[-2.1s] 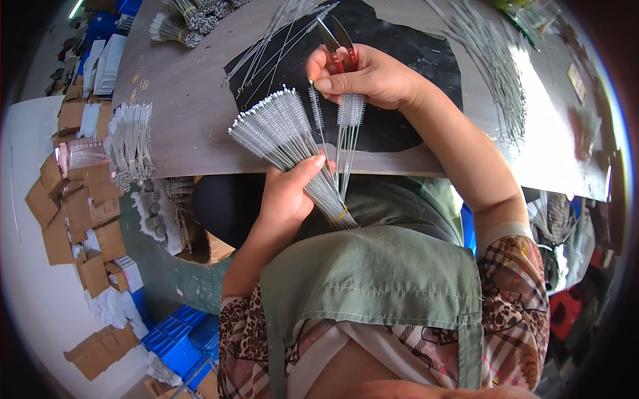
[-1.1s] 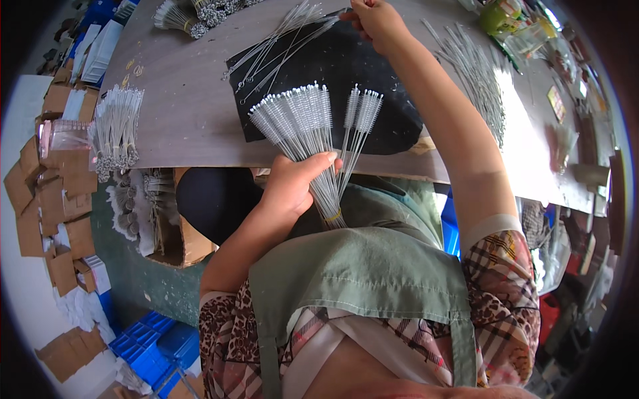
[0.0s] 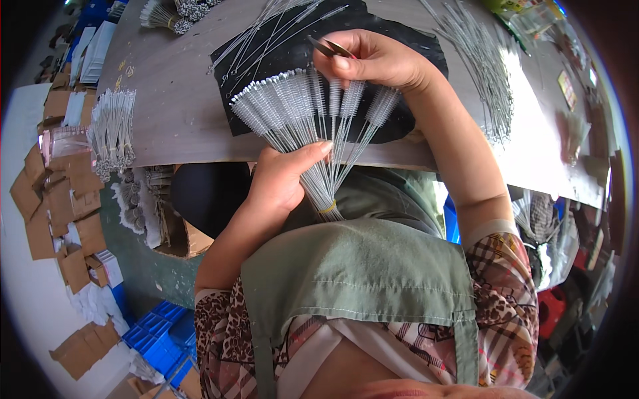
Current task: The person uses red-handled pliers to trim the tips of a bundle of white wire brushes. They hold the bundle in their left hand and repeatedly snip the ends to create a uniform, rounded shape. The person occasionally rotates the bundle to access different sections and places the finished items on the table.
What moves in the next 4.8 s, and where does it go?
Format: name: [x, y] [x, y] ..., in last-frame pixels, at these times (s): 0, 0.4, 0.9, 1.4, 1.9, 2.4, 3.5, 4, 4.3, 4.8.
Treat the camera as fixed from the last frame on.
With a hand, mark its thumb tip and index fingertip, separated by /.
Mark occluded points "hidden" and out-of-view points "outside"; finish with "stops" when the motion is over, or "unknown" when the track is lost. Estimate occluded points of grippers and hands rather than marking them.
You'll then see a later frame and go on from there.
banded bundle of white wire brushes: [308, 134] [307, 134] [306, 134] [308, 133] [310, 133] [311, 131] [325, 116] [329, 115] [326, 130] [295, 129]
red-handled snips: [332, 49] [329, 44] [325, 38] [335, 44] [324, 48] [329, 47] [347, 33] [337, 35] [319, 36] [287, 38]
left hand: [322, 145]/[324, 134] [320, 143]/[322, 135] [319, 143]/[318, 131] [321, 146]/[316, 129] [320, 143]/[322, 130] [320, 138]/[323, 126] [345, 129]/[340, 108] [342, 130]/[341, 121] [335, 140]/[337, 134] [300, 132]/[303, 121]
right hand: [330, 80]/[327, 76] [321, 84]/[321, 75] [316, 76]/[319, 71] [320, 80]/[323, 77] [325, 79]/[317, 75] [321, 72]/[323, 76] [341, 64]/[346, 55] [334, 56]/[334, 57] [297, 54]/[317, 58] [284, 83]/[287, 70]

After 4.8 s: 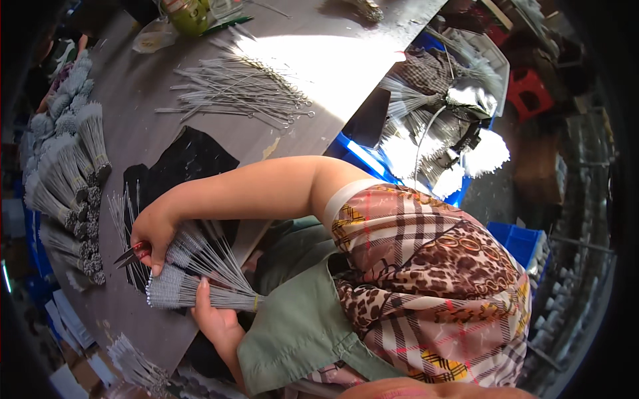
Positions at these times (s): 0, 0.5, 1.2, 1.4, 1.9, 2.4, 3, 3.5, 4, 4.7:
red-handled snips: [135, 253] [136, 250] [137, 247] [137, 252] [139, 243] [137, 242] [139, 236] [139, 236] [141, 245] [166, 271]
right hand: [160, 277]/[156, 265] [162, 274]/[158, 265] [161, 275]/[159, 265] [161, 275]/[158, 268] [166, 260]/[157, 263] [158, 261]/[153, 258] [164, 260]/[158, 255] [163, 262]/[160, 258] [162, 266]/[158, 262] [153, 267]/[177, 278]

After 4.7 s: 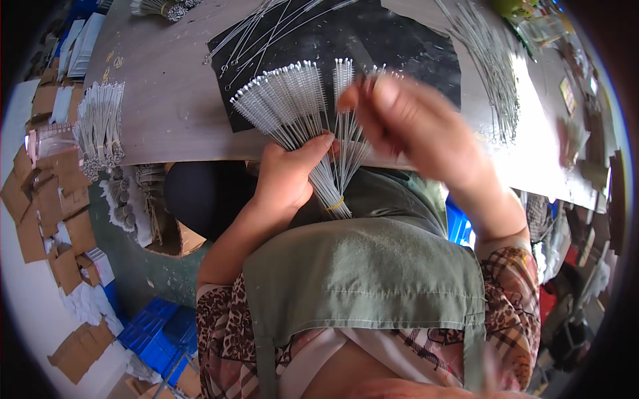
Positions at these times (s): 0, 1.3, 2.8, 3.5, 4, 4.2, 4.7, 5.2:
red-handled snips: [367, 92] [346, 140] [354, 133] [357, 134] [357, 136] [353, 140] [364, 149] [352, 142]
right hand: [383, 75]/[347, 107] [360, 134]/[347, 171] [362, 121]/[363, 166] [369, 122]/[369, 165] [365, 122]/[370, 165] [362, 128]/[372, 168] [376, 131]/[371, 175] [364, 134]/[357, 174]

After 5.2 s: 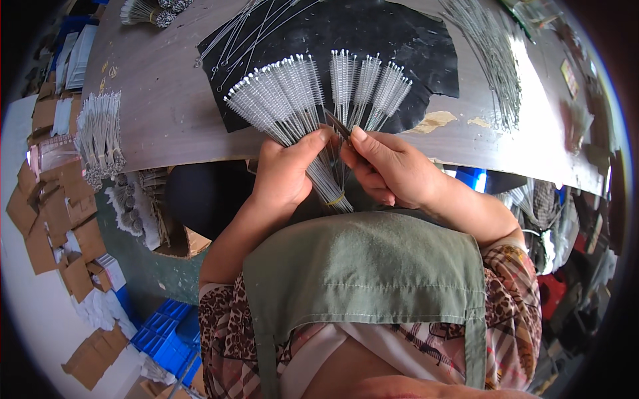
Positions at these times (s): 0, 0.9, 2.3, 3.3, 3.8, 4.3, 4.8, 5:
red-handled snips: [345, 135] hidden [325, 25] [340, 33] [338, 26] stops
left hand: [320, 131]/[329, 124] [328, 133]/[333, 121] [320, 136]/[326, 124] [329, 135]/[324, 122] [326, 138]/[317, 116] [320, 137]/[324, 127] [317, 140]/[320, 123] [320, 139]/[321, 120]
right hand: [358, 126]/[353, 168] [360, 23]/[352, 45] [317, 70]/[324, 65] [326, 71]/[327, 67] [319, 72]/[315, 63] [314, 71]/[309, 60] [322, 78]/[322, 68] [320, 78]/[319, 69]

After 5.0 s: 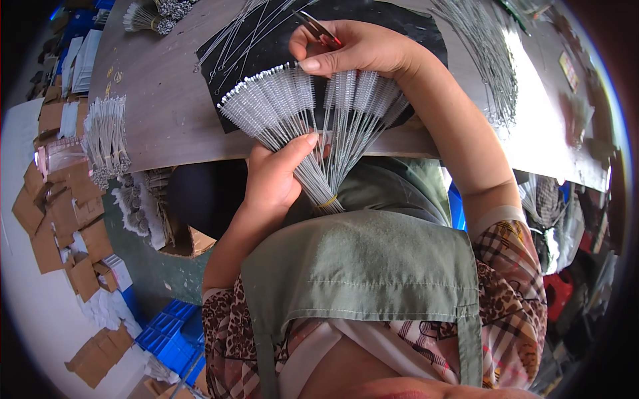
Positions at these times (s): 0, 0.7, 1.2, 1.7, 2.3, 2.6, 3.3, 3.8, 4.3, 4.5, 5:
red-handled snips: [319, 31] [326, 32] [299, 29] [303, 35] [310, 38] [306, 38] [312, 43] [310, 38] [309, 46] [307, 44] [282, 32]
right hand: [306, 78]/[306, 69] [307, 62]/[308, 62] [286, 67]/[309, 60] [293, 70]/[306, 69] [296, 75]/[306, 69] [300, 78]/[307, 71] [300, 78]/[310, 77] [295, 81]/[287, 67] [299, 84]/[299, 73] [289, 73]/[293, 66] [269, 69]/[291, 68]

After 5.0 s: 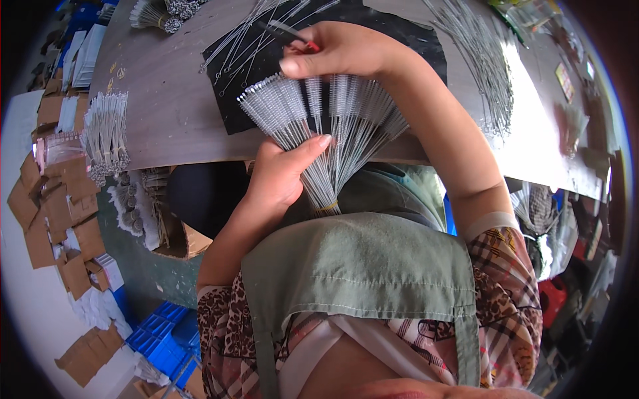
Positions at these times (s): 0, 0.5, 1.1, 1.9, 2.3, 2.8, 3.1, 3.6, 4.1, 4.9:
banded bundle of white wire brushes: [319, 129] [316, 130] [319, 121] [331, 112] [327, 122] stops
red-handled snips: [293, 37] [303, 52] [307, 44] [297, 34] [297, 32] [316, 26] [310, 29] [319, 23] [331, 32] [311, 28]
left hand: [323, 137]/[323, 126] [316, 138]/[317, 123] [318, 131]/[321, 121] [337, 114]/[335, 101] [331, 124]/[328, 106] [324, 127]/[325, 112] [321, 128]/[326, 115] [326, 132]/[329, 115] stops
right hand: [278, 72]/[299, 72] [301, 91]/[298, 76] [302, 83]/[306, 70] [286, 71]/[304, 52] [301, 73]/[300, 63] [307, 68]/[310, 59] [307, 70]/[314, 63] [309, 70]/[307, 61] [317, 73]/[322, 66] [312, 73]/[303, 61]

